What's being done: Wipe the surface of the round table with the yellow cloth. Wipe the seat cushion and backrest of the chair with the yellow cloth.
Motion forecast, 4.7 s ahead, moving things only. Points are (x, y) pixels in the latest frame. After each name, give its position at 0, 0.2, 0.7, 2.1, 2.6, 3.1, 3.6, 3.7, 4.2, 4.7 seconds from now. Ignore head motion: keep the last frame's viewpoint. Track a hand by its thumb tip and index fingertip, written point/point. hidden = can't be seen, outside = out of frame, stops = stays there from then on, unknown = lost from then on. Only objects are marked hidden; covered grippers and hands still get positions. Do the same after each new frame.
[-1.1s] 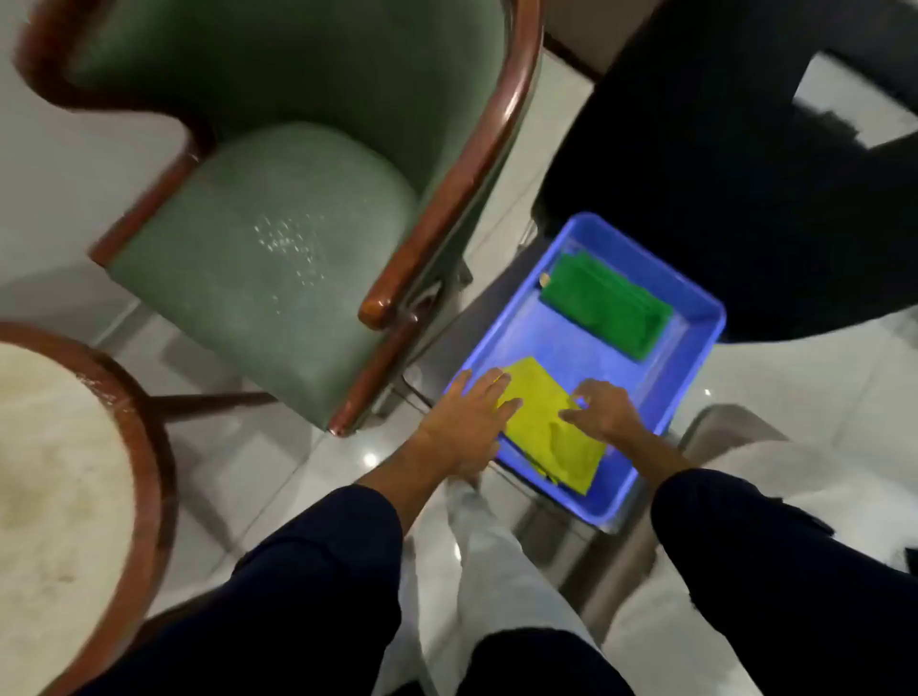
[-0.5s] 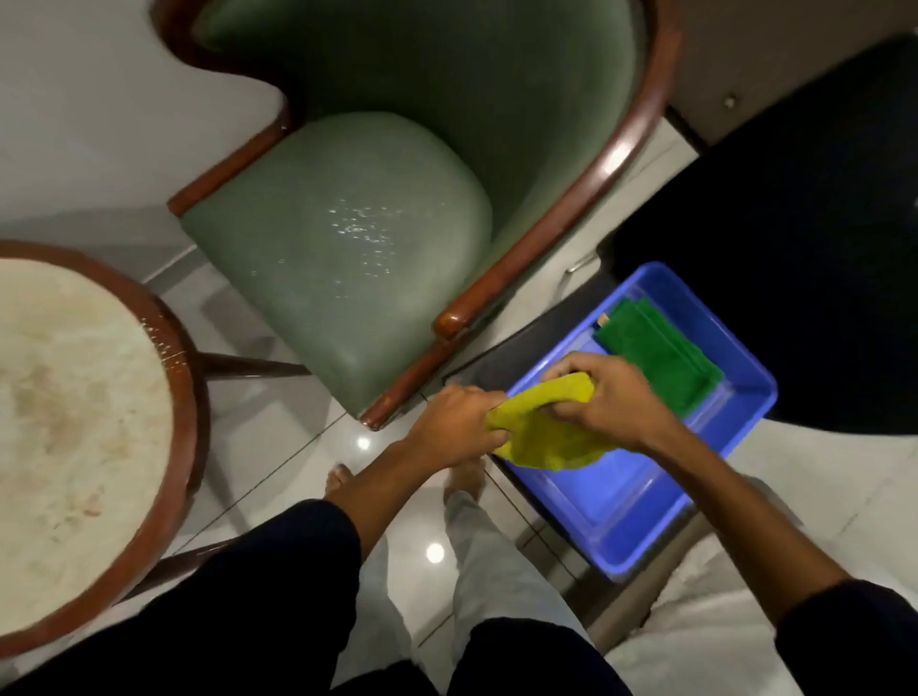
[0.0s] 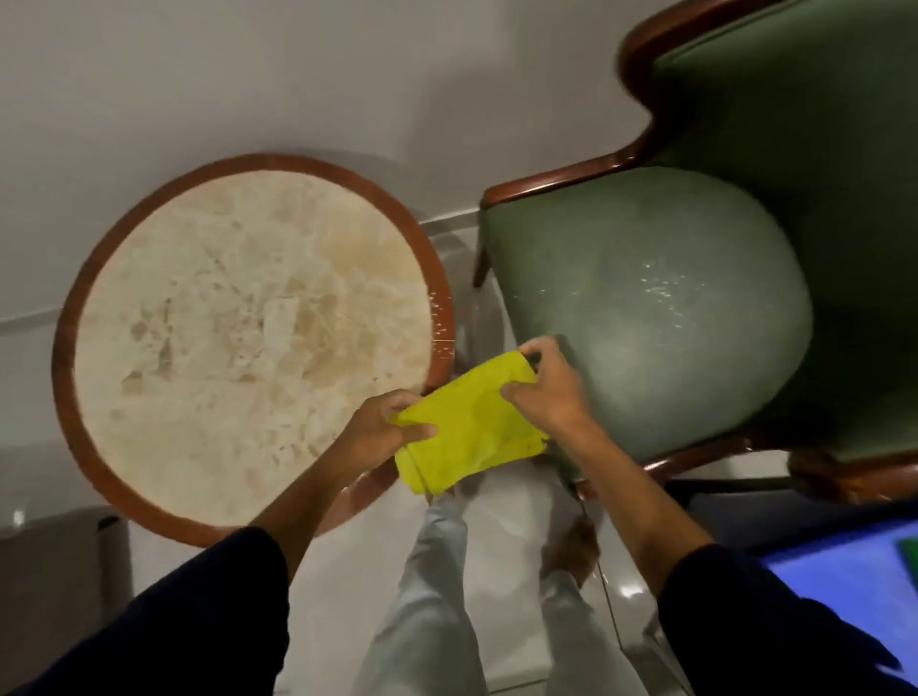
yellow cloth: (470, 423) (419, 380) (360, 235) (617, 336) (762, 336) (614, 247) (703, 393) (718, 353) (643, 341) outside
left hand: (429, 427)/(422, 405) (331, 358)/(312, 328) (290, 324)/(273, 299) (558, 273)/(556, 269) (567, 241)/(570, 209) (566, 187)/(572, 186) (562, 258)/(556, 233) (564, 252)/(555, 232) (647, 332)/(668, 307) outside
right hand: (499, 384)/(515, 350) (397, 368)/(451, 343) (323, 243)/(341, 205) (595, 325)/(631, 303) (744, 330)/(777, 332) (593, 238)/(619, 219) (693, 374)/(722, 362) (695, 339)/(729, 336) (679, 348)/(700, 343) outside

